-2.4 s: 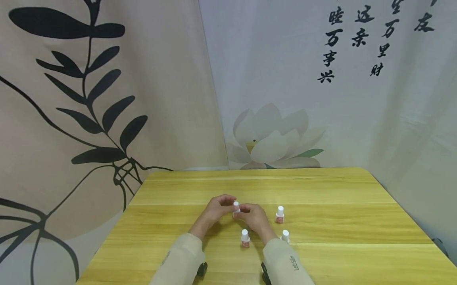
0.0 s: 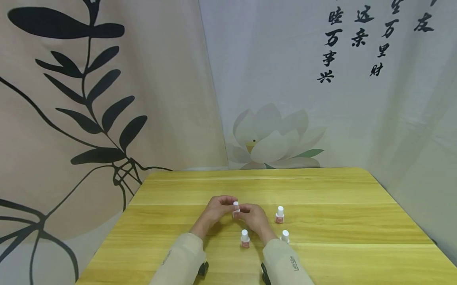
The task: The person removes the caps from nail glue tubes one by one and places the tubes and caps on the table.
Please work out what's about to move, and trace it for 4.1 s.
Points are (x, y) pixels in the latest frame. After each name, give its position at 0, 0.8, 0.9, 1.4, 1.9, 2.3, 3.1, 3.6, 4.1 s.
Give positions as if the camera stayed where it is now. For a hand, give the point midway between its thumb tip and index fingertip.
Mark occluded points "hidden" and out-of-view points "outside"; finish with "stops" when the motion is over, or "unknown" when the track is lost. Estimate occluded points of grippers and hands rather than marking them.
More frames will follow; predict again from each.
white nail glue brush cap: (236, 204) (236, 204) (236, 204) (236, 204) (235, 200) (235, 198) (231, 197) (228, 197) (226, 198)
left hand: (234, 203) (232, 203) (232, 203) (234, 205) (233, 201) (233, 199) (229, 197) (226, 197) (223, 198)

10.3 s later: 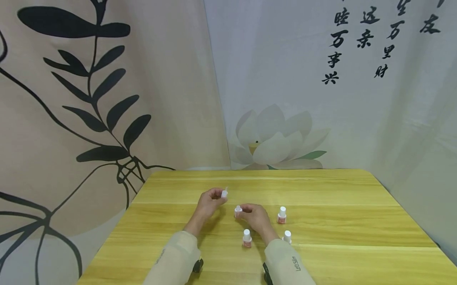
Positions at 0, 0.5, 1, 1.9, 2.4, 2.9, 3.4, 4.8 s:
white nail glue brush cap: (224, 194) (224, 196) (222, 199) (223, 206) (224, 208) stops
left hand: (222, 195) (222, 198) (220, 201) (220, 207) (221, 210) (221, 212) (220, 210) (210, 207)
right hand: (233, 211) (233, 211) (233, 211) (233, 211) (234, 211) (233, 211) (233, 211) (244, 208)

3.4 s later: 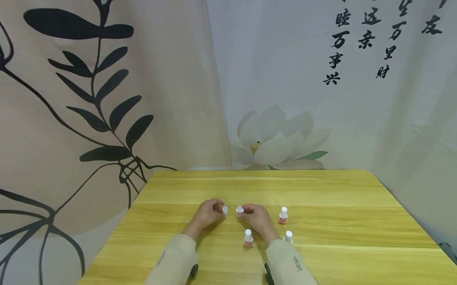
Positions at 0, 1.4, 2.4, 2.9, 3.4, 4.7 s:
left hand: (221, 211) (211, 207) (229, 214) (237, 223) (242, 230) (244, 234)
right hand: (234, 211) (245, 208) (244, 234) (242, 239) stops

